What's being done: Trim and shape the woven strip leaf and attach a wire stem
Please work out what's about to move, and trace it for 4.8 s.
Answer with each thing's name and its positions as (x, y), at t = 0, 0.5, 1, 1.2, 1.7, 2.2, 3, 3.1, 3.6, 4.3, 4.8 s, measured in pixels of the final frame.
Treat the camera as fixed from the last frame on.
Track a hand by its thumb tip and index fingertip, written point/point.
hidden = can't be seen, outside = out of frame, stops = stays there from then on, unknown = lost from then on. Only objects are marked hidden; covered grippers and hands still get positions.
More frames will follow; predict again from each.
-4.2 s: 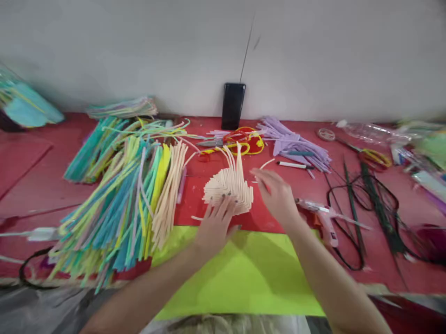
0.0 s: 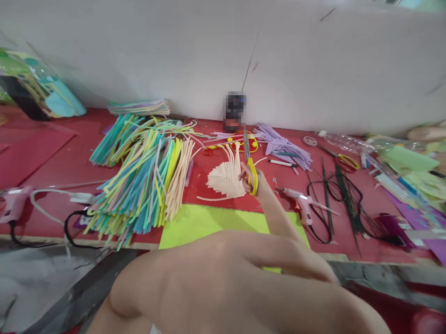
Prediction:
woven cream and purple strip leaf: (227, 178) (227, 178) (229, 179) (229, 180) (229, 183) (236, 177) (232, 175) (230, 175) (231, 141) (227, 132) (235, 139)
large yellow-handled scissors: (249, 164) (263, 173) (257, 174) (253, 175) (250, 177) (266, 173) (269, 177) (265, 176) stops
right hand: (242, 163)/(242, 176) (258, 178)/(261, 181) (252, 177)/(255, 180) (249, 180)/(254, 182) (246, 184)/(252, 183) (252, 178)/(259, 180) (246, 181)/(255, 181) (244, 183)/(253, 182) (256, 174)/(256, 179) (258, 173)/(249, 176) (255, 173)/(249, 179)

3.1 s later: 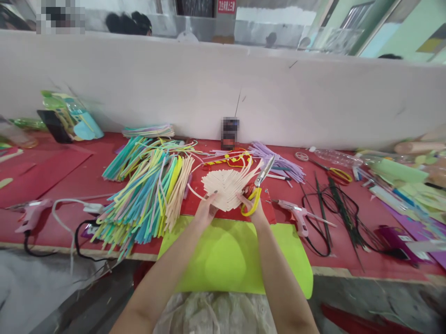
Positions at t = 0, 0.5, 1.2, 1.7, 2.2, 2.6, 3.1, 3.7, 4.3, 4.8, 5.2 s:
woven cream and purple strip leaf: (226, 188) (227, 158) (223, 151) (230, 156) (229, 156) (226, 153) (227, 154) (237, 157) (248, 173) (242, 178) (222, 146)
large yellow-handled scissors: (257, 188) (258, 188) (258, 188) (258, 191) (255, 191) (255, 191) (255, 190) (264, 179) (281, 181) (267, 180) (255, 178)
left hand: (218, 194)/(219, 189) (222, 164)/(221, 161) (218, 158)/(220, 154) (223, 161)/(225, 159) (224, 162)/(226, 158) (224, 162)/(222, 155) (222, 159)/(222, 156) (229, 168)/(231, 158) (222, 168)/(226, 156) (234, 179)/(234, 176) (224, 152)/(220, 148)
right hand: (237, 194)/(247, 194) (248, 186)/(249, 191) (250, 185)/(242, 188) (247, 185)/(243, 191) (245, 185)/(242, 192) (245, 186)/(242, 191) (245, 184)/(243, 191) (253, 175)/(248, 176) (263, 177)/(263, 177) unknown

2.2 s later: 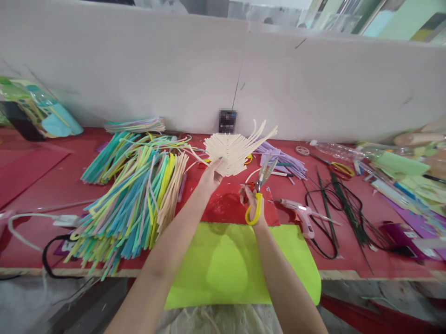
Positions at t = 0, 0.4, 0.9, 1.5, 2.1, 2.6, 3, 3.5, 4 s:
woven cream and purple strip leaf: (227, 153) (223, 149) (225, 150) (237, 152) (249, 170) (242, 175) (219, 140) stops
large yellow-handled scissors: (258, 192) (258, 192) (258, 192) (268, 178) (285, 180) (270, 179) (258, 178) (241, 186) (242, 184)
left hand: (222, 160)/(224, 155) (221, 160)/(220, 152) (219, 157)/(219, 153) (228, 167)/(231, 156) (219, 166)/(223, 153) (233, 178)/(233, 176) (221, 149)/(217, 143) (224, 152)/(219, 148) (228, 153)/(221, 147)
right hand: (247, 186)/(242, 193) (247, 187)/(242, 193) (247, 186)/(244, 192) (256, 174)/(249, 176) (266, 176)/(265, 175) unknown

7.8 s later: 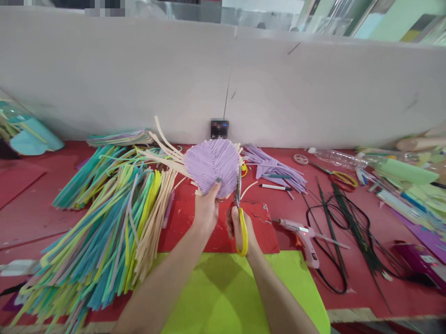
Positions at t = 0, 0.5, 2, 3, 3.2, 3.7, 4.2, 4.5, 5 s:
woven cream and purple strip leaf: (213, 167) (211, 168) (220, 172) (225, 173) stops
large yellow-handled scissors: (240, 208) (238, 208) (245, 206) (251, 203) stops
left hand: (222, 181)/(214, 172) (222, 182)/(214, 173) (229, 186)/(221, 179) (233, 188)/(226, 180) (232, 188)/(225, 180) (234, 189)/(227, 180) (235, 190)/(227, 182) (227, 185)/(221, 175) (228, 186)/(222, 179)
right hand: (233, 207)/(229, 219) (231, 208)/(231, 221) (240, 202)/(236, 217) (247, 201)/(234, 210) (246, 201)/(237, 213) (248, 200)/(240, 214) (243, 200)/(240, 215) (247, 201)/(239, 213) (247, 199)/(236, 210)

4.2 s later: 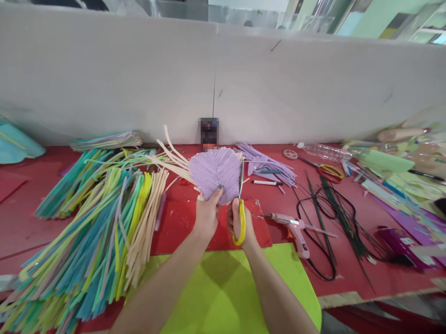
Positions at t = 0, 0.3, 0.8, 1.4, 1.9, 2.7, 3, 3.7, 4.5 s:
left hand: (225, 188)/(217, 181) (217, 184)/(211, 174) (218, 185)/(212, 178) (220, 185)/(214, 178) (220, 186)/(214, 177) (220, 186)/(214, 178) (219, 187)/(213, 178) (209, 187)/(204, 176) (212, 188)/(207, 177)

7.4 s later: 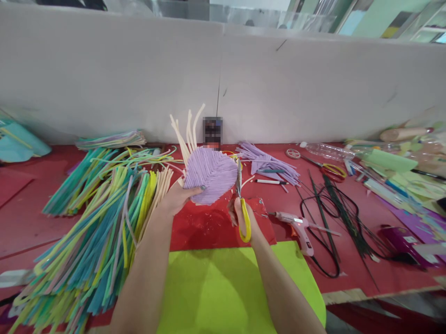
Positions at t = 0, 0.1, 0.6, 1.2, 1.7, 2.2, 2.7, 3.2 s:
woven cream and purple strip leaf: (210, 174) (211, 175) (212, 177) (205, 176) (198, 176) (196, 174) (217, 198) (229, 186)
large yellow-handled scissors: (241, 198) (242, 198) (243, 199) (239, 199) (236, 201) (238, 200) (260, 196) (272, 197)
left hand: (205, 189)/(203, 174) (205, 190)/(204, 176) (206, 191)/(204, 176) (198, 190)/(197, 175) (190, 191)/(189, 172) (189, 188)/(185, 170) (205, 201)/(210, 193) (230, 204)/(227, 192)
right hand: (236, 197)/(231, 209) (237, 197)/(229, 207) (237, 196)/(234, 208) (233, 198)/(235, 212) (229, 202)/(232, 215) (235, 199)/(228, 213) (236, 198)/(239, 194) (248, 192)/(252, 190)

